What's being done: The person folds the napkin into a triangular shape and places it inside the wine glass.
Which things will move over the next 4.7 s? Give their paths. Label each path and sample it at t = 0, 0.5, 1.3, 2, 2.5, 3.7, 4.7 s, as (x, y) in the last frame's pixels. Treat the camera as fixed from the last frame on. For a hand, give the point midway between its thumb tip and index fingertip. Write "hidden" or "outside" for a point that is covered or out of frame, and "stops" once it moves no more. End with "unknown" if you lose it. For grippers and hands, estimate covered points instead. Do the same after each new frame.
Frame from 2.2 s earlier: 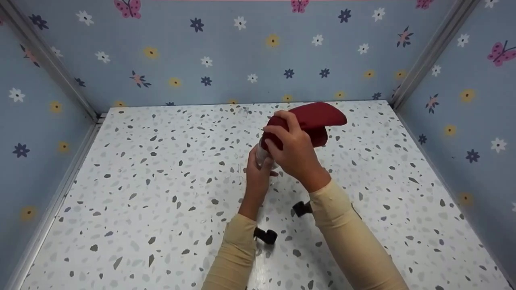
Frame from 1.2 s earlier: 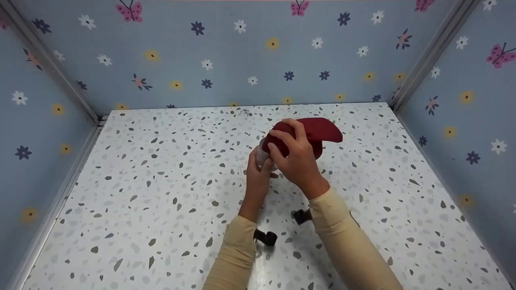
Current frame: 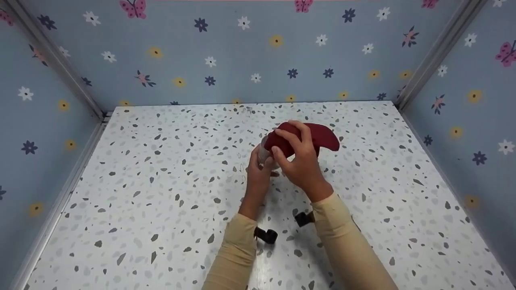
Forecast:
dark red cloth napkin: (303, 137) (301, 139) (301, 141) (299, 141) stops
left hand: (263, 145) (261, 145) (260, 142) (259, 143) (259, 144) (256, 150) (253, 141)

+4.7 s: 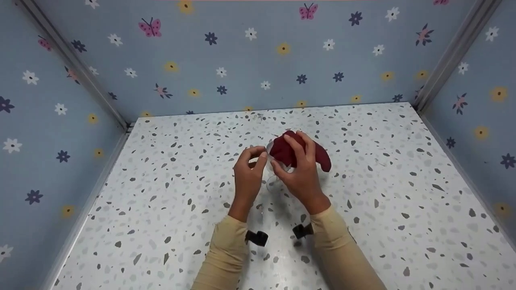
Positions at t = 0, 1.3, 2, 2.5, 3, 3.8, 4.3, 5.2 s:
dark red cloth napkin: (300, 148) (299, 149) (300, 148) (301, 146) (300, 143) (299, 143) (296, 139) (294, 137)
left hand: (259, 146) (273, 133) (285, 136) (283, 135) (275, 131) (279, 129) (268, 132) (273, 128)

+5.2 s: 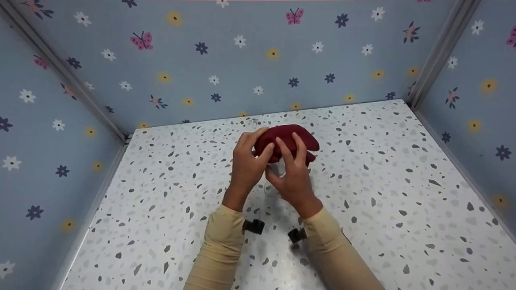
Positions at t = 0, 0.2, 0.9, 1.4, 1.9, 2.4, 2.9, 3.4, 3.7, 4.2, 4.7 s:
dark red cloth napkin: (285, 140) (285, 140) (278, 137) (276, 136) (273, 137) (272, 139) (272, 139) (267, 147) (267, 148) (269, 151) (273, 151)
left hand: (264, 132) (261, 133) (250, 133) (247, 130) (243, 135) (244, 135) (242, 137) (243, 140) (244, 140) (242, 146) (244, 146)

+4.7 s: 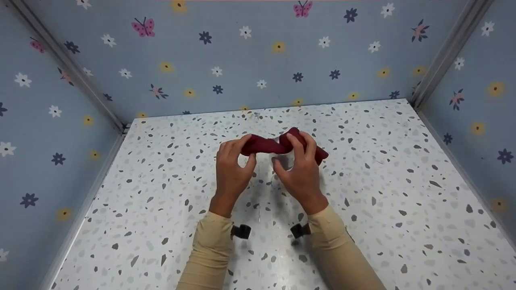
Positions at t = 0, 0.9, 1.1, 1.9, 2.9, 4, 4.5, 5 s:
left hand: (247, 140) (246, 149) (245, 150) (245, 153) (248, 155) (246, 157) stops

